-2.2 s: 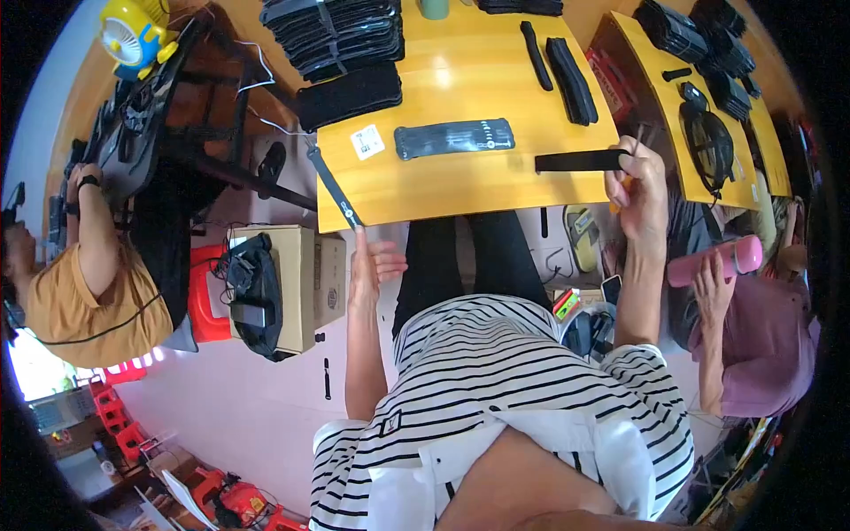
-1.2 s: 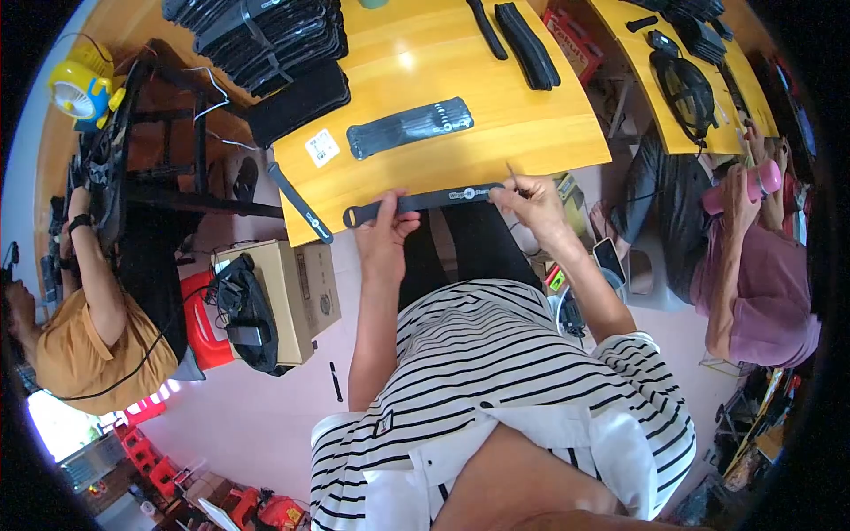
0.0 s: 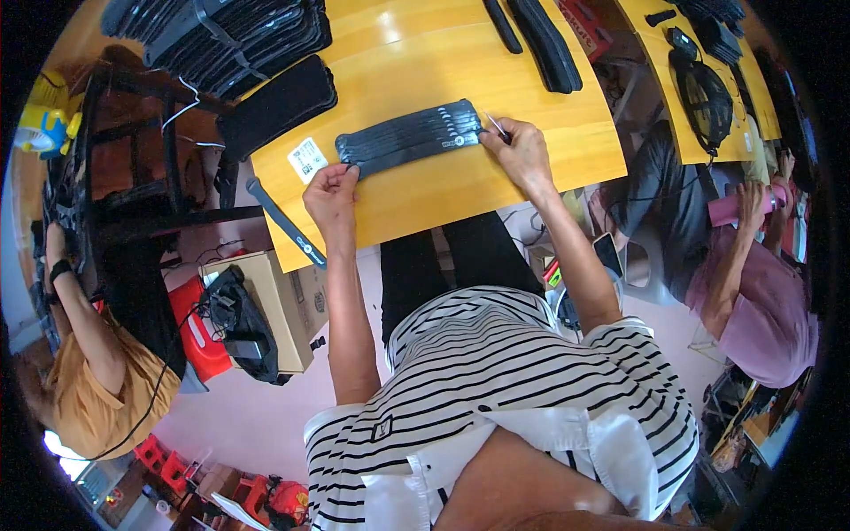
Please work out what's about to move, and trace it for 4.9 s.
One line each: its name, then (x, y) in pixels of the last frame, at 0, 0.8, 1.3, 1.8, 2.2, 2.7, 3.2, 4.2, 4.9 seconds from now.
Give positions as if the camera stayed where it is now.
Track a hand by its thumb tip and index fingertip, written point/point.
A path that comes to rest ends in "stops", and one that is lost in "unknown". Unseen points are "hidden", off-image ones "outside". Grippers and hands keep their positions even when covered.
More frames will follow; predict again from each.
dark grey strap with white logo: (282, 222) (282, 222) (282, 222) (282, 222) (282, 222) (282, 222) (282, 222) (286, 218) (344, 217)
yellow-handled awl: (503, 134) (499, 135) (498, 137) (498, 138) (496, 138) (497, 136) (501, 104) (508, 136) (436, 261)
left hand: (354, 167)/(349, 167) (351, 167)/(348, 167) (351, 167)/(348, 169) (351, 166)/(347, 169) (351, 166)/(347, 170) (350, 165)/(345, 172) (319, 159)/(319, 155) (311, 236)/(281, 246) (389, 239)/(380, 235)
right hand: (484, 137)/(495, 143) (482, 135)/(496, 143) (482, 135)/(493, 144) (482, 135)/(491, 144) (482, 136)/(491, 143) (482, 133)/(492, 137) (490, 105)/(495, 108) (501, 134)/(500, 123) (410, 266)/(407, 247)

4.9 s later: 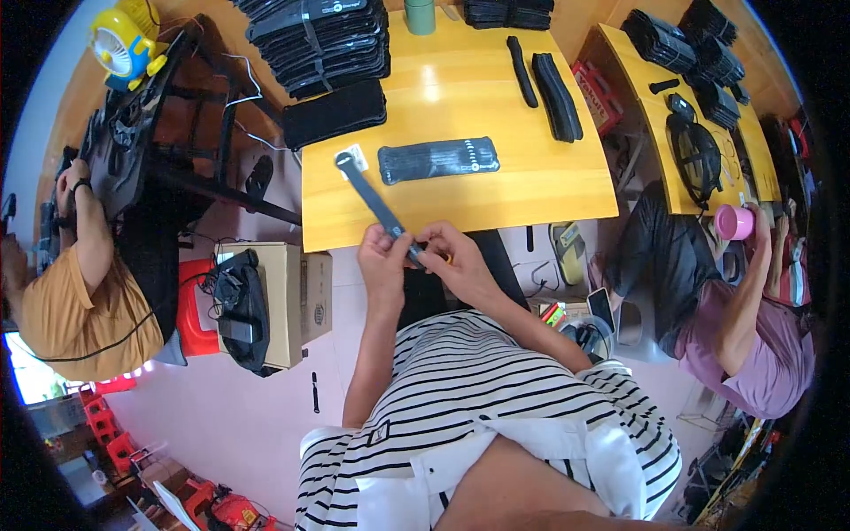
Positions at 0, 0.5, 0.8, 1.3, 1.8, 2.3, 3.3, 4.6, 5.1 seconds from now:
dark grey strap with white logo: (376, 204) (350, 220) (331, 224) (325, 225) (326, 235) (341, 239) (336, 239) (368, 224) (362, 224)
yellow-handled awl: (445, 258) (450, 254) (423, 255) (425, 255) hidden hidden (434, 242) (454, 257) (443, 272)
left hand: (409, 232)/(401, 228) (370, 224)/(384, 216) (365, 228)/(374, 218) (371, 228)/(373, 217) (381, 226)/(381, 220) (390, 226)/(391, 220) (411, 224)/(404, 215) (429, 254)/(426, 265) (421, 264)/(416, 283)
right hand: (422, 257)/(422, 241) (437, 228)/(423, 222) (425, 257)/(411, 234) (431, 257)/(410, 230) (435, 255)/(405, 227) (435, 250)/(414, 223) (435, 248)/(420, 220) (451, 257)/(436, 241) (442, 274)/(423, 263)

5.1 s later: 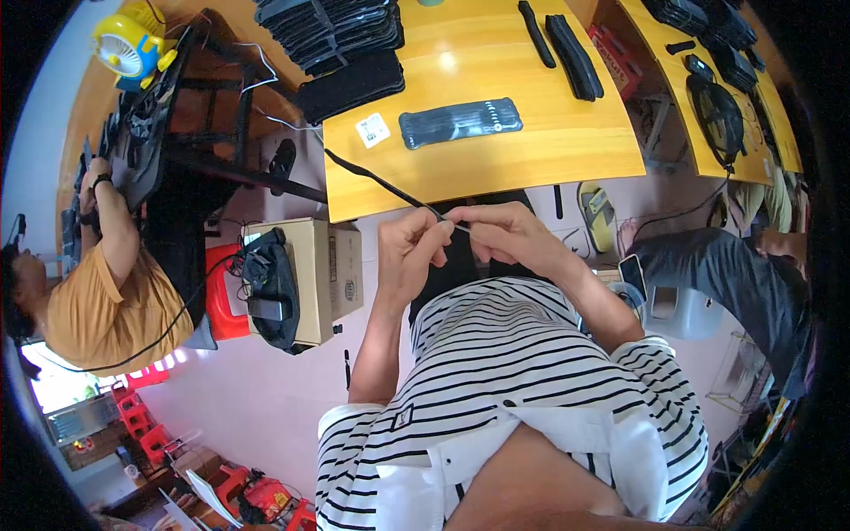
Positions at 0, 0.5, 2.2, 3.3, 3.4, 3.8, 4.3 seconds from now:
dark grey strap with white logo: (385, 185) (440, 202) (365, 246) (279, 217) (289, 213) (298, 190) (346, 199)
dark grey strap with white logo: hidden hidden hidden (530, 230) (522, 241) (501, 250) (506, 254)
yellow-handled awl: (470, 231) (498, 260) (579, 238) (574, 231) (569, 235) (548, 245) (551, 247)
left hand: (448, 223)/(444, 243) (456, 270)/(447, 291) (308, 260)/(306, 288) (294, 258)/(293, 245) (305, 249)/(305, 236) (318, 210)/(314, 201) (383, 206)/(387, 204)
right hand: (469, 232)/(450, 222) (469, 281)/(477, 266) (577, 176)/(583, 194) (564, 208)/(566, 223) (557, 221)/(566, 237) (525, 236)/(545, 250) (529, 237)/(550, 253)

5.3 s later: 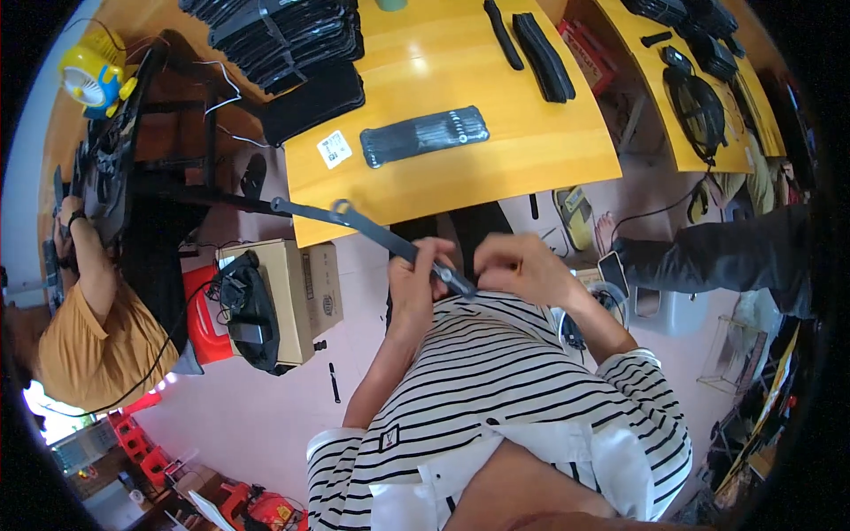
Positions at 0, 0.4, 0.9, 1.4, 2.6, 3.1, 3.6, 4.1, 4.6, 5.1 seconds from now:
dark grey strap with white logo: (402, 247) (424, 231) (433, 176) (428, 157) (430, 157) (430, 159) (431, 158) (431, 158) hidden hidden
yellow-handled awl: (509, 268) (511, 234) (519, 157) (505, 137) (504, 137) (504, 139) (502, 140) (503, 135) (533, 116) (475, 102)
left hand: (433, 239)/(450, 250) (416, 217)/(431, 216) (369, 183)/(372, 177) (372, 167)/(371, 168) (373, 164)/(372, 168) (374, 167)/(371, 170) (375, 164)/(371, 168) (374, 164)/(366, 169) (349, 149)/(347, 146) (434, 135)/(406, 106)
right hand: (481, 285)/(483, 276) (491, 234)/(491, 239) (497, 164)/(500, 167) (486, 142)/(493, 149) (487, 142)/(495, 150) (487, 143)/(494, 152) (487, 142)/(496, 151) (487, 141)/(497, 146) (512, 118)/(515, 124) (454, 99)/(462, 93)

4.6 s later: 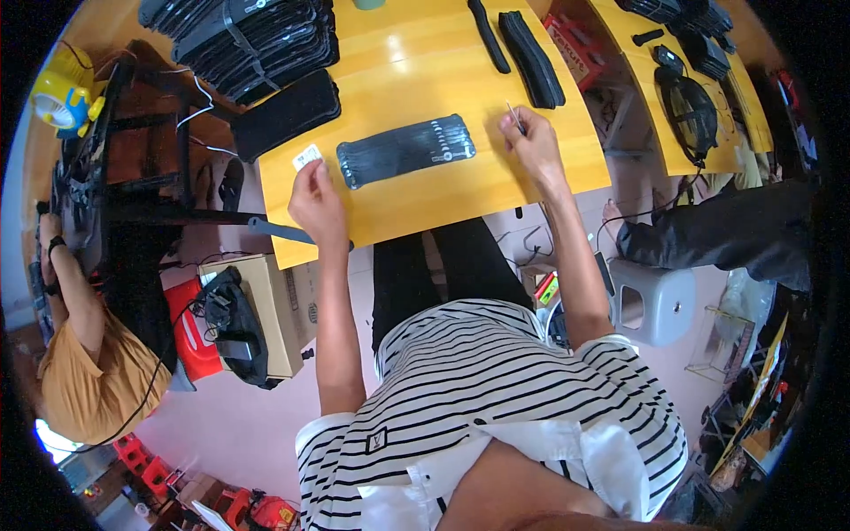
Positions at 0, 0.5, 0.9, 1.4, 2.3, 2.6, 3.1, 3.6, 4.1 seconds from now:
dark grey strap with white logo: (297, 235) (297, 235) (297, 235) (312, 238) (413, 204) (411, 178) (413, 172) stops
yellow-handled awl: (519, 125) (457, 109) (464, 108) (449, 188) (495, 186) (491, 164) (489, 158) (489, 149) (488, 148)
left hand: (325, 166)/(324, 162) (414, 145)/(385, 116) (362, 141)/(347, 124) (266, 222)/(265, 220) (346, 206)/(344, 202) (355, 179)/(352, 177) stops
right hand: (497, 127)/(500, 133) (435, 106)/(443, 99) (441, 101)/(449, 92) (431, 187)/(432, 183) (475, 197)/(473, 201) (471, 167)/(476, 172) (471, 162)/(479, 164) stops

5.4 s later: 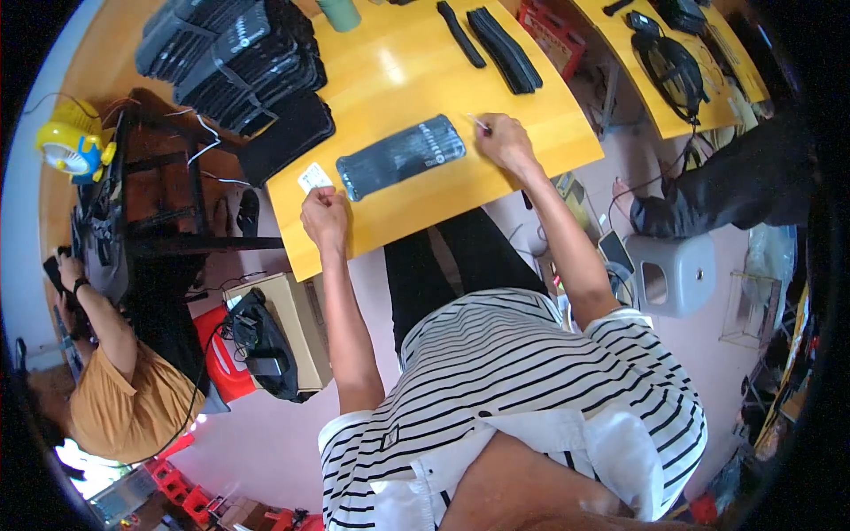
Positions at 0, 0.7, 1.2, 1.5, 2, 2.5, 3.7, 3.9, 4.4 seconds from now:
stack of overlapping dark straps: (401, 157) (397, 156) (402, 155) (387, 178) (370, 195) (375, 207) (384, 211) stops
yellow-handled awl: (483, 127) (475, 104) (476, 105) (478, 108) stops
left hand: (340, 191)/(333, 192) (349, 156)/(338, 178) (349, 149)/(351, 164) (295, 208)/(308, 221) (295, 221)/(311, 237) (306, 211)/(329, 200) (356, 216)/(361, 204) (347, 221)/(350, 207) (321, 224)/(334, 212)
right hand: (479, 132)/(483, 133) (477, 114)/(468, 97) (476, 110)/(471, 102) (472, 108)/(471, 102) (434, 109)/(420, 120) (439, 121)/(419, 150) (456, 146)/(436, 163) (453, 144)/(432, 163) (445, 146)/(433, 167)

